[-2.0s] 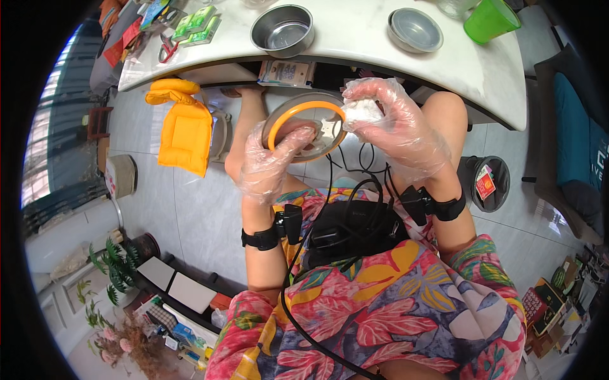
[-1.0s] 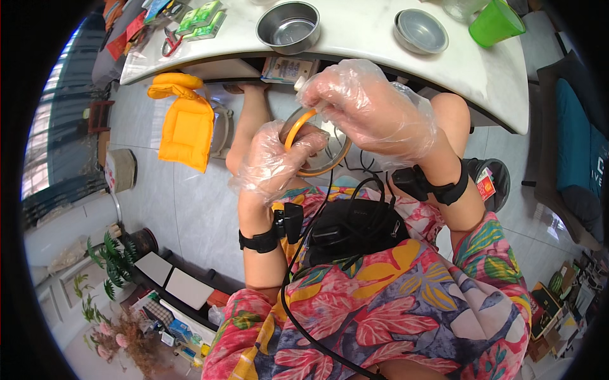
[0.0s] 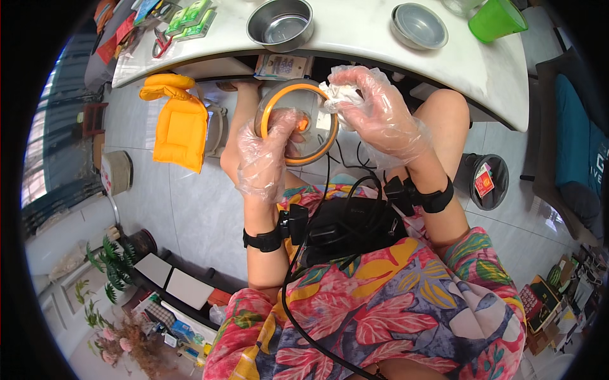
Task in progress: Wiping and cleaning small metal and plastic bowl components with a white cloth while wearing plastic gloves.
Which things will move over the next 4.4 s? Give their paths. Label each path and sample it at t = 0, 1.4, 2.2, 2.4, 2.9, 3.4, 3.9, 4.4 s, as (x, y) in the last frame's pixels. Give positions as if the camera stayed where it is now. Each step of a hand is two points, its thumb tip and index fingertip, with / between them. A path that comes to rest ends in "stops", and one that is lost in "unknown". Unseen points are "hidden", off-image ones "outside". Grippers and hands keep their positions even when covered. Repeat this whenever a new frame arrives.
clear round lid with orange seal: (297, 123) (289, 123) (262, 113) (278, 103) (311, 138) (295, 129) (290, 104) (302, 119)
white cloth: (342, 96) (316, 80) (323, 133) (338, 119) (329, 106) (341, 115) (334, 131) (353, 108)
left hand: (295, 117)/(295, 117) (279, 119)/(280, 119) (253, 113)/(258, 112) (273, 114)/(269, 106) (316, 129)/(305, 123) (280, 117)/(275, 114) (260, 105)/(261, 99) (298, 115)/(296, 114)
right hand: (348, 101)/(339, 86) (330, 83)/(325, 78) (319, 117)/(314, 109) (335, 107)/(328, 96) (344, 113)/(334, 98) (334, 110)/(331, 106) (330, 124)/(326, 119) (356, 109)/(350, 99)

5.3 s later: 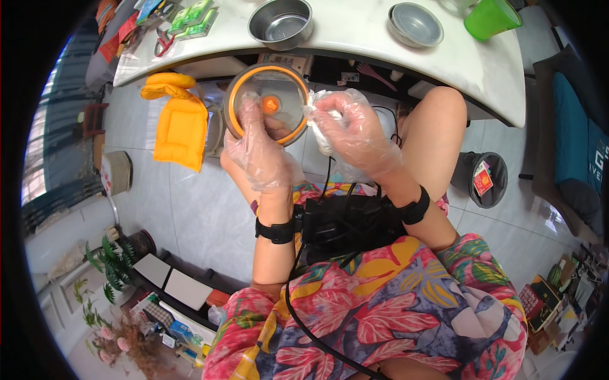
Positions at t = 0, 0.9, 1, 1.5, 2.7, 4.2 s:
clear round lid with orange seal: (268, 104) (296, 106) (295, 103) (274, 97) (298, 111) (301, 113)
white cloth: (321, 122) (349, 100) (344, 102) (318, 145) (286, 130) (325, 104)
left hand: (254, 102)/(258, 101) (275, 94)/(290, 96) (275, 92)/(289, 95) (258, 96)/(268, 94) (262, 102)/(280, 101) (258, 105)/(291, 102)
right hand: (318, 116)/(319, 111) (338, 97)/(342, 92) (335, 93)/(340, 90) (310, 128)/(310, 126) (301, 146)/(297, 142) (336, 106)/(333, 97)

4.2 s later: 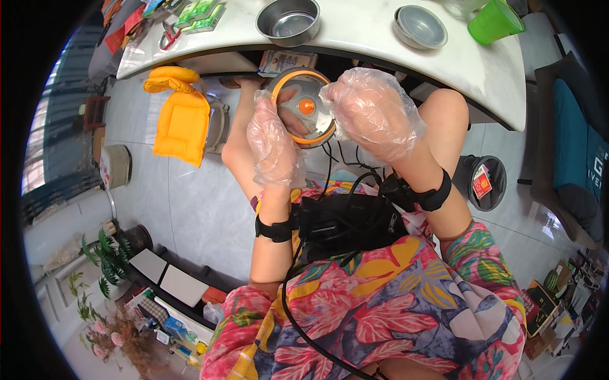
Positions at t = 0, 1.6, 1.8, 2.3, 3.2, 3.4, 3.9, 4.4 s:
clear round lid with orange seal: (305, 107) (308, 106) (308, 112) (319, 114) (317, 124) (318, 125) (305, 115) (306, 108)
white cloth: (329, 100) (306, 136) (321, 123) (310, 95) (343, 88) (306, 90) (325, 124) (330, 152)
left hand: (263, 98)/(295, 96) (271, 96)/(287, 102) (273, 97)/(295, 110) (287, 92)/(308, 111) (283, 98)/(303, 116) (281, 94)/(301, 115) (278, 96)/(295, 111) (269, 95)/(284, 102)
right hand: (340, 103)/(337, 94) (322, 134)/(321, 129) (339, 135)/(335, 133) (322, 97)/(319, 88) (346, 94)/(345, 92) (322, 120)/(310, 109) (329, 131)/(326, 112) (330, 136)/(313, 131)

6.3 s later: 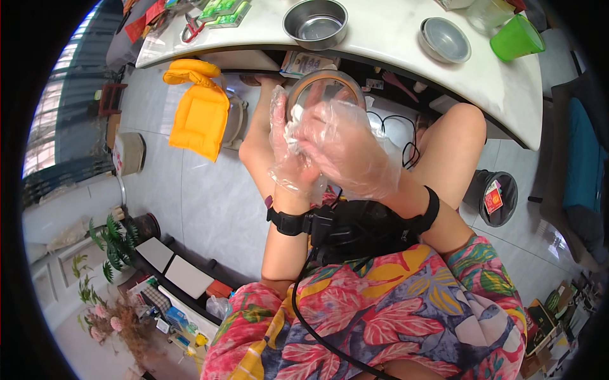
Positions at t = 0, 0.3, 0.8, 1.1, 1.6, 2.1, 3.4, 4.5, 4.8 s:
clear round lid with orange seal: (325, 106) (323, 115) (323, 116) (324, 112) (320, 110) (308, 107) (316, 107) (323, 110) (315, 107)
white cloth: (296, 128) (318, 72) (303, 81) (335, 95) (325, 99) (316, 136) (299, 143) (341, 79) (347, 92)
left hand: (269, 111)/(305, 85) (284, 96)/(317, 80) (276, 97)/(307, 82) (270, 98)/(326, 78) (266, 96)/(320, 79) (258, 101)/(306, 79) (270, 99)/(315, 84) (272, 98)/(321, 81) (265, 99)/(310, 79)
right hand: (309, 144)/(304, 135) (320, 93)/(316, 80) (309, 108)/(303, 97) (353, 73)/(340, 64) (344, 95)/(344, 86) (330, 147)/(325, 134) (316, 151)/(304, 141) (354, 87)/(348, 78) (365, 105)/(352, 89)

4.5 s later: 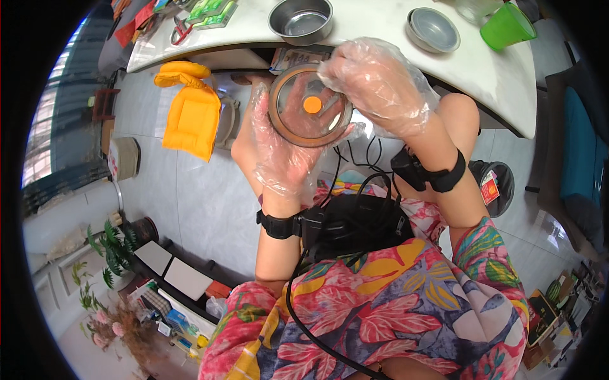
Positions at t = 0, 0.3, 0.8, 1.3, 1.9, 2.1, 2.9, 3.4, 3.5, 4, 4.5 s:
clear round lid with orange seal: (311, 104) (303, 102) (300, 102) (302, 100) (309, 101) (310, 103) (326, 88) (332, 120) (331, 117) (333, 116) (329, 110)
white cloth: (328, 72) (336, 86) (335, 93) (338, 100) (298, 140) (317, 145) (342, 105) (306, 119) (307, 96) (321, 77) (329, 76)
left hand: (260, 95)/(309, 76) (252, 96)/(298, 74) (251, 98)/(296, 76) (256, 94)/(305, 76) (262, 98)/(286, 84) (258, 95)/(294, 74) (335, 126)/(325, 80) (338, 136)/(326, 97) (338, 132)/(327, 93) (337, 128)/(325, 87) (333, 129)/(322, 82)
right hand: (342, 80)/(335, 72) (354, 99)/(340, 82) (351, 102)/(347, 96) (349, 110)/(343, 103) (299, 137)/(295, 129) (325, 143)/(320, 138) (343, 88)/(338, 81) (322, 118)/(314, 109) (320, 97)/(317, 90) (335, 90)/(330, 80) (338, 79)/(335, 73)

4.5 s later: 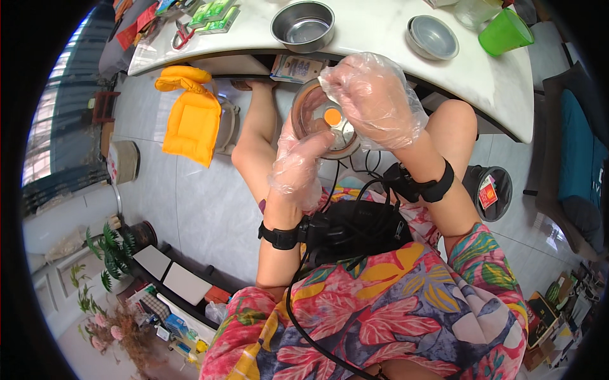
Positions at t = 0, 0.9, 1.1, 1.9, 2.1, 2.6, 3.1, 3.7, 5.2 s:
clear round lid with orange seal: (329, 118) (316, 119) (329, 120) (327, 123) (318, 118) (303, 112) (310, 110) (300, 118) (310, 115)
white cloth: (329, 84) (345, 103) (334, 91) (317, 87) (341, 92) (325, 153) (367, 113) (300, 148) (321, 115)
left hand: (333, 137)/(323, 90) (323, 136)/(312, 90) (331, 137)/(323, 88) (329, 140)/(323, 95) (320, 130)/(314, 90) (304, 111)/(293, 87) (284, 100)/(294, 83) (261, 107)/(285, 100) (264, 110)/(291, 98)
right hand: (338, 87)/(335, 81) (356, 110)/(352, 102) (346, 93)/(342, 86) (328, 95)/(320, 87) (353, 96)/(348, 91) (334, 142)/(329, 132) (371, 95)/(358, 83) (320, 159)/(315, 150) (332, 121)/(328, 109)

